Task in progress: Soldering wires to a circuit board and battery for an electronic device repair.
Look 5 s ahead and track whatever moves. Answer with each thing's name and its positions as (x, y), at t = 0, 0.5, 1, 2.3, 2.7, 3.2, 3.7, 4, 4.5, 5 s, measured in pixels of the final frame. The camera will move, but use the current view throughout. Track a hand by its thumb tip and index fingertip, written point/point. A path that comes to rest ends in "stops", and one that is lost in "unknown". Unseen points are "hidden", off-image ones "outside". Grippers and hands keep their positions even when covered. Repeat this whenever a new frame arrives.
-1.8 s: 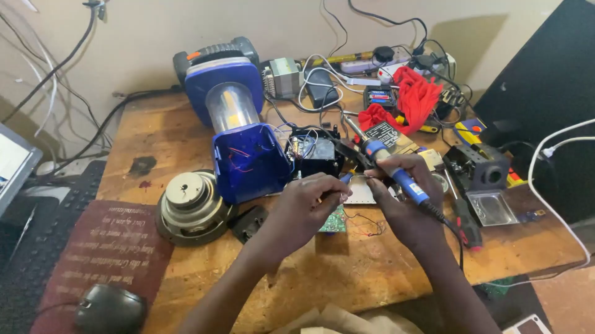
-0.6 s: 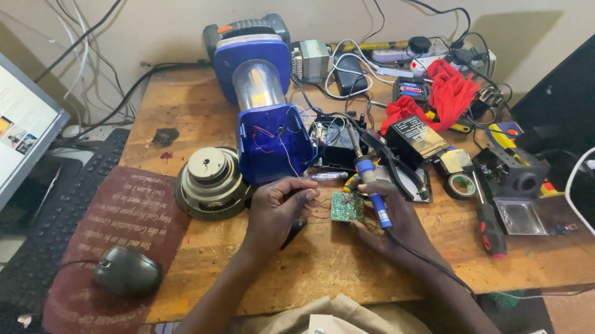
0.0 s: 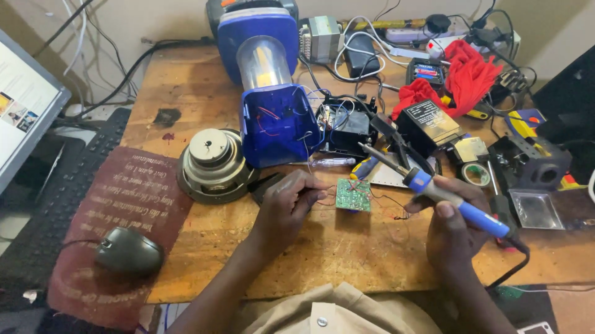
blue soldering iron: (430, 187) (419, 200) (432, 215) (419, 214) (419, 214) (419, 214) (424, 213) (428, 209) (413, 183) (420, 179)
thin silver solder wire: (308, 158) (303, 158) (294, 196) (300, 191) (300, 191) (301, 191) (300, 191) (289, 179) (271, 161) (292, 179)
left hand: (321, 191)/(322, 189) (312, 189)/(318, 187) (331, 202)/(336, 199) (335, 198)/(339, 194) (335, 198)/(340, 194) (336, 198)/(341, 195) (336, 200)/(340, 194) (319, 189)/(320, 186) (298, 182)/(302, 175) (338, 205)/(338, 161)
right hand: (441, 205)/(442, 182) (420, 201)/(424, 196) (439, 213)/(441, 210) (427, 212)/(431, 211) (427, 211)/(431, 210) (426, 211)/(430, 210) (432, 209)/(433, 208) (438, 205)/(443, 204) (409, 208)/(414, 187) (411, 200)/(419, 184)

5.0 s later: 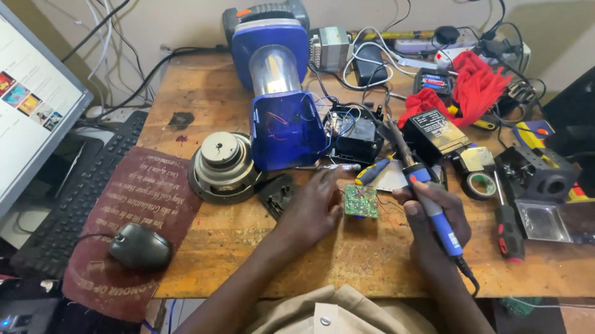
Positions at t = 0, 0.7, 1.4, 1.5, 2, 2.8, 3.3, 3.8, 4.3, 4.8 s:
blue soldering iron: (420, 184) (406, 171) (391, 172) (391, 169) (425, 170) (417, 163) (405, 172) (421, 173) (435, 200) (430, 195)
thin silver solder wire: (296, 181) (329, 211) (345, 192) (344, 192) (361, 211) (318, 191) (321, 162) (305, 158) (293, 151) (295, 149)
left hand: (340, 209)/(342, 166) (339, 215)/(336, 167) (359, 199)/(351, 153) (357, 195)/(347, 151) (363, 201)/(351, 160) (359, 194)/(366, 177) (363, 191)/(359, 171) (350, 173)/(356, 171) (336, 157)/(340, 155) (337, 157)/(340, 155)
right hand: (411, 204)/(419, 189) (376, 200)/(403, 176) (367, 195)/(392, 174) (367, 192)/(391, 170) (386, 185)/(424, 173) (391, 189)/(416, 165) (379, 192)/(403, 177) (418, 190)/(425, 173) (450, 206)/(441, 199) (444, 201)/(437, 194)

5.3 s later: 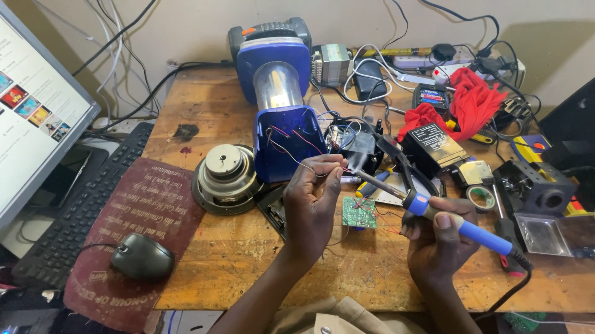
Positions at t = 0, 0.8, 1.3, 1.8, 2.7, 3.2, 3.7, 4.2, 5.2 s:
blue soldering iron: (428, 209) (430, 209) (431, 210) (430, 201) (365, 187) (401, 181) (405, 175) (429, 204) (395, 178)
thin silver solder wire: (298, 162) (298, 163) (297, 163) (299, 157) (270, 169) (311, 169) (308, 171) (296, 159) (332, 157)
left hand: (339, 172)/(343, 169) (342, 172)/(343, 169) (341, 173)/(342, 170) (321, 184)/(318, 186) (300, 179)/(307, 180) (344, 189)/(352, 189) (352, 196)/(356, 195) (340, 170)/(342, 166) (357, 188)/(361, 186)
right hand: (440, 215)/(434, 208) (443, 215)/(436, 207) (445, 216)/(438, 208) (445, 211)/(439, 200) (343, 211)/(352, 199) (369, 210)/(401, 190) (375, 204)/(403, 184) (420, 227)/(435, 218) (376, 203)/(395, 194)

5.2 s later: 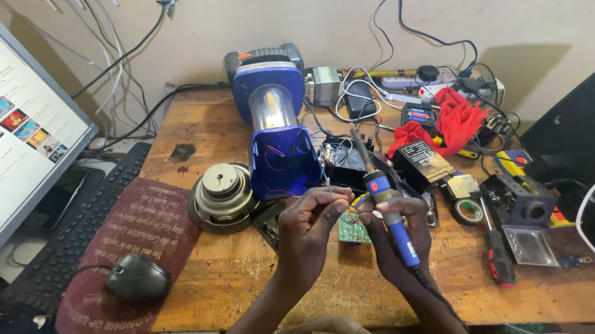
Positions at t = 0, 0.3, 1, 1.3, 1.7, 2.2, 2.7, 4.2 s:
blue soldering iron: (381, 193) (400, 192) (411, 213) stops
thin silver solder wire: (322, 174) (302, 158) (294, 155) (294, 155) (295, 154) (297, 153) stops
left hand: (345, 203)/(350, 201) (326, 180)/(335, 178) (317, 171)/(323, 167) (320, 172)/(325, 169) (320, 173)/(325, 168) (320, 174)/(325, 171) (320, 174)/(325, 170) (328, 175)/(330, 175)
right hand: (365, 217)/(382, 208) (399, 209)/(405, 203) (418, 225)/(420, 219) stops

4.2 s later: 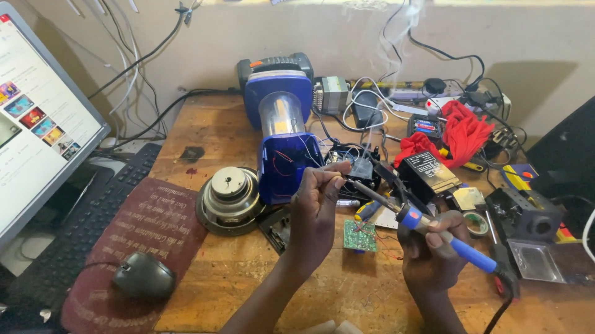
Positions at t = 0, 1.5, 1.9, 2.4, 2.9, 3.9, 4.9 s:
blue soldering iron: (419, 222) (512, 210) (520, 210) outside outside (551, 248) (551, 248)
thin silver solder wire: (312, 158) (322, 167) hidden hidden hidden hidden hidden
left hand: (338, 181)/(341, 181) (339, 197)/(343, 178) (317, 190)/(315, 199) (330, 204)/(331, 197) (339, 201)/(338, 195) (311, 199)/(327, 199) (292, 202)/(303, 198)
right hand: (430, 235)/(431, 231) (528, 226)/(528, 235) (534, 226)/(535, 223) outside outside (426, 222)/(419, 214) (332, 207)/(335, 203)

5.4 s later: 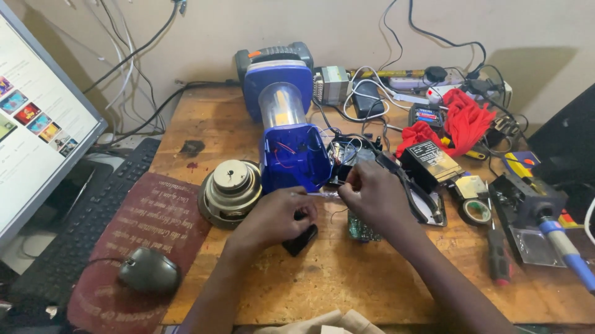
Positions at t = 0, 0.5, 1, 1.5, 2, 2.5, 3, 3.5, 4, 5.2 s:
black pliers: (412, 186) (412, 186) (412, 186) (412, 186) (405, 182) (422, 177) (387, 190) (372, 186) stops
left hand: (310, 223)/(311, 220) (333, 179)/(332, 161) (327, 174)/(322, 155) (322, 174)/(315, 158) (332, 182)/(317, 168) (333, 184)/(323, 159) (343, 182)/(336, 163) (358, 183)/(345, 161) (358, 184)/(344, 158) (358, 187)/(350, 171)
right hand: (345, 187)/(350, 189) (346, 186)/(341, 191) (339, 189)/(334, 193) (343, 193)/(341, 194) (402, 203)/(420, 181) (408, 203)/(430, 181) (372, 204)/(378, 202) (357, 201)/(357, 194) (357, 197)/(360, 204) (355, 197)/(362, 204)

